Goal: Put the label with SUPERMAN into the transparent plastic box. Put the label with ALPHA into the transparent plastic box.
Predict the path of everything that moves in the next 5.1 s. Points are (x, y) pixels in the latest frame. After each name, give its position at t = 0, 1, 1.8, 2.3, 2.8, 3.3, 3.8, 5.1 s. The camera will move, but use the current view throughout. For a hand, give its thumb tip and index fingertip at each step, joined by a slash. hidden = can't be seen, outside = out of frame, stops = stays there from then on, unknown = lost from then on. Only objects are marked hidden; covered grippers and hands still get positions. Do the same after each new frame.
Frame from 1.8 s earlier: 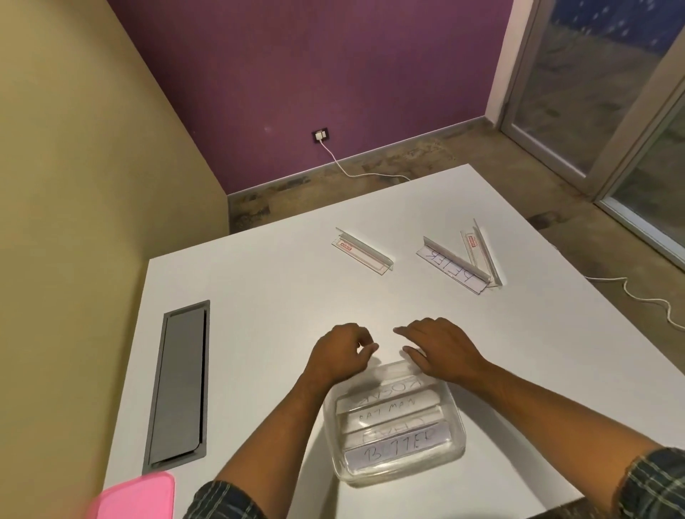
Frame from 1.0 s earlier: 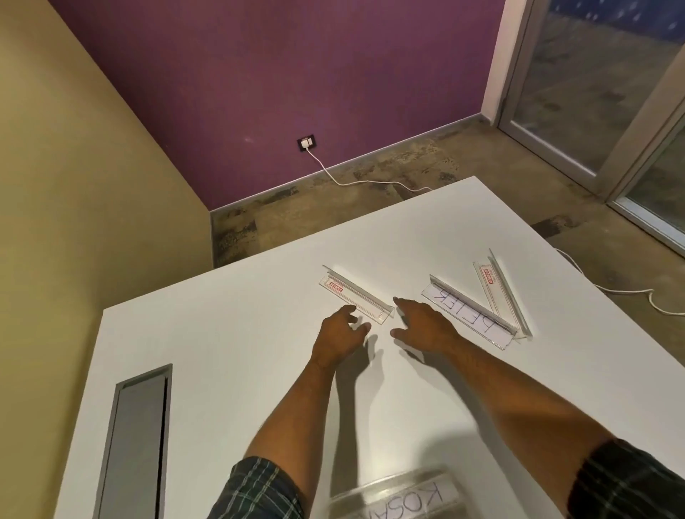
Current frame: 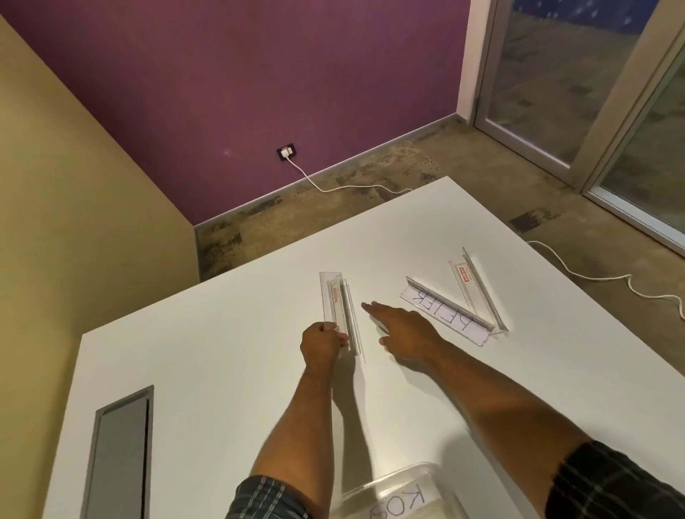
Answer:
SUPERMAN label holder: (339, 314) outside outside outside outside outside stops
ALPHA label holder: (447, 310) (447, 310) (447, 310) (447, 310) (447, 310) (447, 310) (447, 310) (429, 308)
left hand: (328, 337)/(337, 330) (324, 514)/outside outside outside outside outside (420, 419)/(412, 392) (435, 322)/(437, 325)
right hand: (386, 340)/(366, 303) outside/(390, 477) outside outside outside outside (467, 405)/(467, 386) (472, 335)/(469, 340)

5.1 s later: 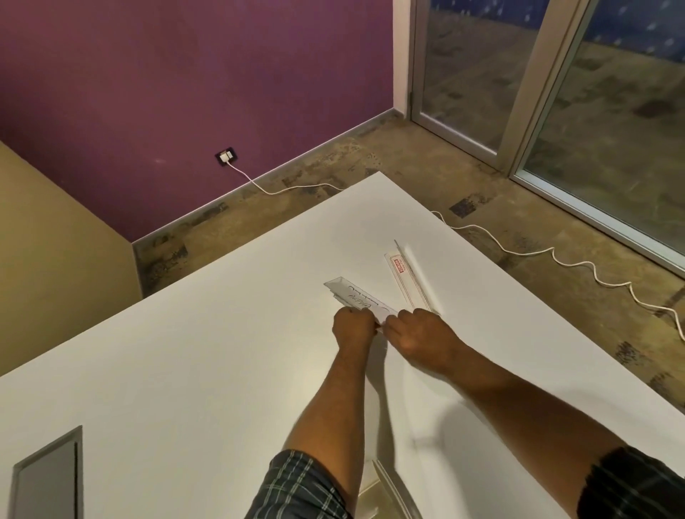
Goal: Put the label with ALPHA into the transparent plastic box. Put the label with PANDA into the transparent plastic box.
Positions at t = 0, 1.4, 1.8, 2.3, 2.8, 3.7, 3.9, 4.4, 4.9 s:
ALPHA label holder: (365, 303) (290, 481) outside outside outside hidden hidden hidden hidden
PANDA label holder: (411, 281) (411, 281) (411, 281) (411, 281) (411, 281) (411, 281) (411, 281) (403, 277) (381, 301)
left hand: (368, 317)/(371, 319) (195, 484)/(235, 512) outside outside outside (400, 323)/(396, 302) (417, 307)/(410, 292) (417, 306)/(414, 305) (350, 331)/(358, 323)
right hand: (401, 324)/(399, 329) outside/(312, 468) outside outside outside (432, 331)/(437, 299) (430, 331)/(438, 297) (422, 343)/(418, 301) (411, 347)/(392, 298)

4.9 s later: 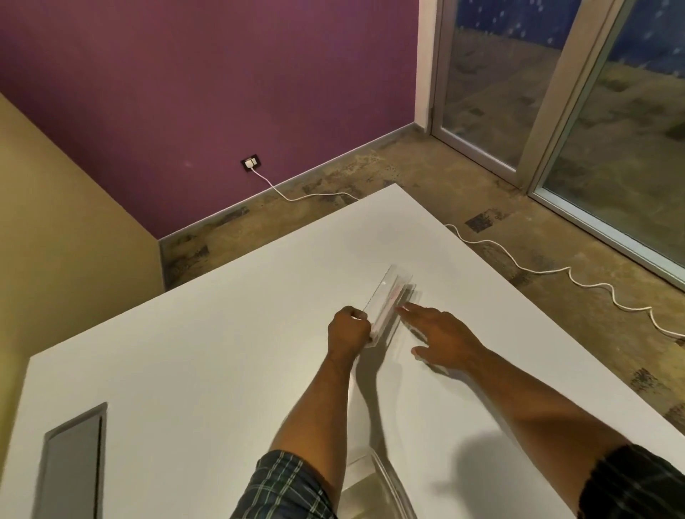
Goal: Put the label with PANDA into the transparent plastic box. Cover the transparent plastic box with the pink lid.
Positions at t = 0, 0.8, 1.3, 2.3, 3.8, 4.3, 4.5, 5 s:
PANDA label holder: (387, 306) (325, 462) (318, 514) hidden hidden hidden hidden hidden
left hand: (356, 332)/(364, 325) (247, 481)/(272, 481) outside outside outside outside outside outside
right hand: (414, 351)/(398, 303) (368, 483)/(349, 433) outside/(343, 481) outside outside outside outside outside

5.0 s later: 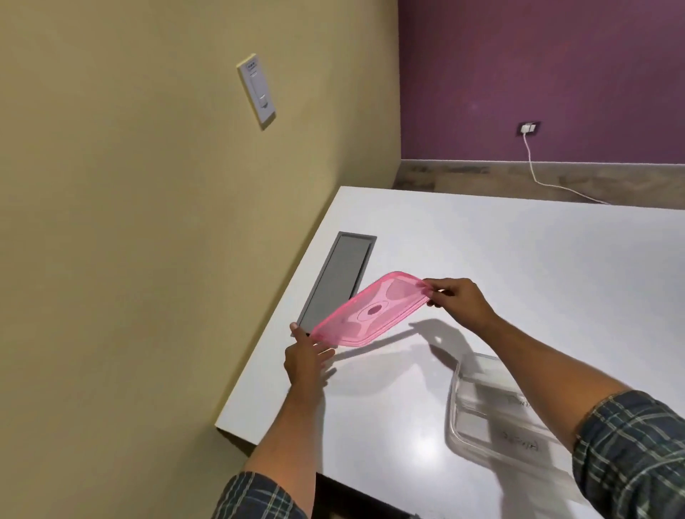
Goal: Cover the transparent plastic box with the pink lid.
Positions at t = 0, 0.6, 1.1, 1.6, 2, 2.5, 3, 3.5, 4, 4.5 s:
pink plastic lid: (372, 310) (518, 379) (543, 412) (541, 418) (543, 411) (544, 411) (546, 414) stops
left hand: (302, 325)/(330, 341) (440, 386)/(438, 383) (465, 393)/(449, 392) (460, 417)/(448, 400) (463, 419)/(466, 392) (475, 437)/(465, 366) (465, 433)/(463, 374) (460, 424)/(476, 349) (468, 422)/(472, 349) (479, 356)/(461, 362)
right hand: (433, 296)/(424, 288) (593, 357)/(564, 340) (607, 400)/(584, 372) (587, 391)/(591, 394) (585, 383)/(581, 372) (590, 394)/(589, 370) (603, 446)/(594, 371) (628, 489)/(610, 368) (621, 487)/(607, 369) (607, 462)/(605, 367)

